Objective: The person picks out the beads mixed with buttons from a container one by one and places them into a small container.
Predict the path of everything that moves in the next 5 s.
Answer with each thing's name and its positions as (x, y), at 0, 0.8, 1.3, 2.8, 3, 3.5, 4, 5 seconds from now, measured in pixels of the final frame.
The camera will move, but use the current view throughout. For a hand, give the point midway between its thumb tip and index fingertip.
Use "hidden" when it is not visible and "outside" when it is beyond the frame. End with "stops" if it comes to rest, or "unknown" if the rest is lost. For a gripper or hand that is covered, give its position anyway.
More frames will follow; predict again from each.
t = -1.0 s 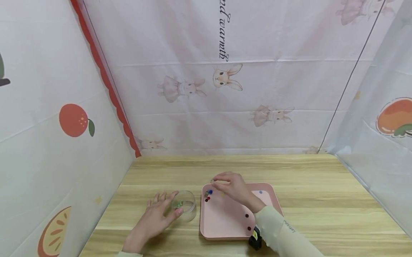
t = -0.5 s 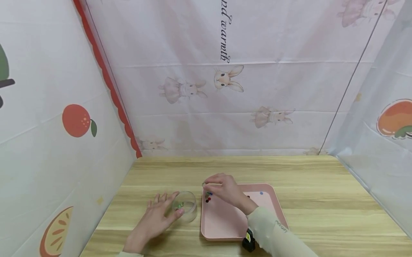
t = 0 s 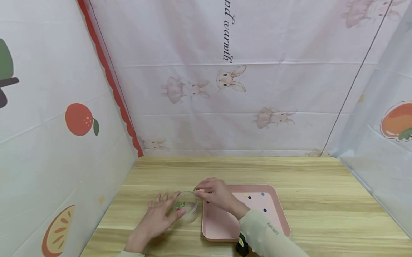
green glass bead: (194, 191) (188, 197) hidden hidden hidden hidden hidden hidden
right hand: (192, 191) (185, 199) (191, 194) (225, 192) (225, 193) (225, 194) (225, 194) (223, 187)

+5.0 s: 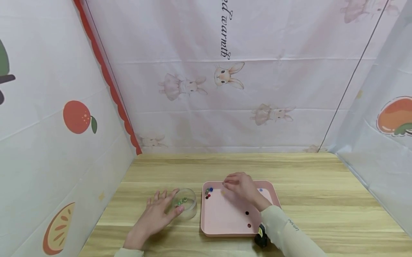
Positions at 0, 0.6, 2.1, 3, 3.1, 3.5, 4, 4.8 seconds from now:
green glass bead: (223, 183) (219, 179) (191, 192) hidden hidden hidden hidden hidden
right hand: (221, 184) (216, 180) (190, 193) (202, 186) (205, 184) (211, 185) (209, 189) (206, 190)

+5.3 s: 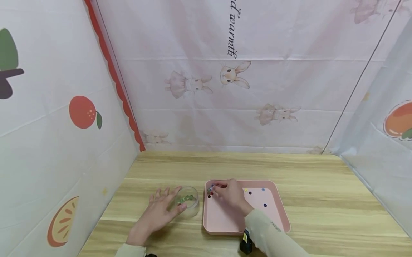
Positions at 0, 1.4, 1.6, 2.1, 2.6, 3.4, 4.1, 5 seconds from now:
blue glass bead: (213, 186) (203, 181) (201, 181) (195, 183) (191, 187) (194, 199) stops
right hand: (210, 186) (200, 181) (199, 181) (193, 183) (189, 188) (187, 192) (201, 180) (209, 189)

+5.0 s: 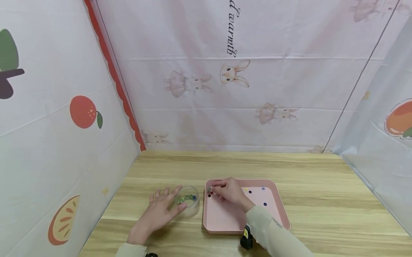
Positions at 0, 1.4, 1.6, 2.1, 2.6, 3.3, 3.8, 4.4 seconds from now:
clear greenish glass bead: (210, 188) (210, 189) (210, 188) (212, 183) (205, 178) (197, 178) (192, 183) (189, 189)
right hand: (209, 188) (207, 188) (207, 188) (209, 183) (203, 179) (194, 180) (189, 184) (187, 189)

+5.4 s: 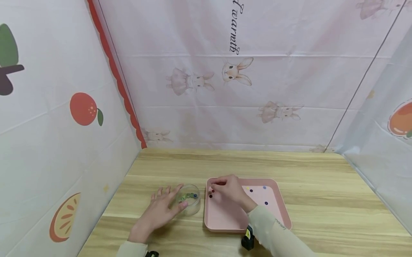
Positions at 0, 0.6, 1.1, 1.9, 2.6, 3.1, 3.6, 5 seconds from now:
clear greenish glass bead: (210, 192) (210, 192) (210, 192) (211, 188) (213, 181) (209, 179) (201, 179) (190, 187)
right hand: (207, 184) (208, 190) (208, 194) (208, 190) (210, 182) (207, 180) (199, 180) (188, 188)

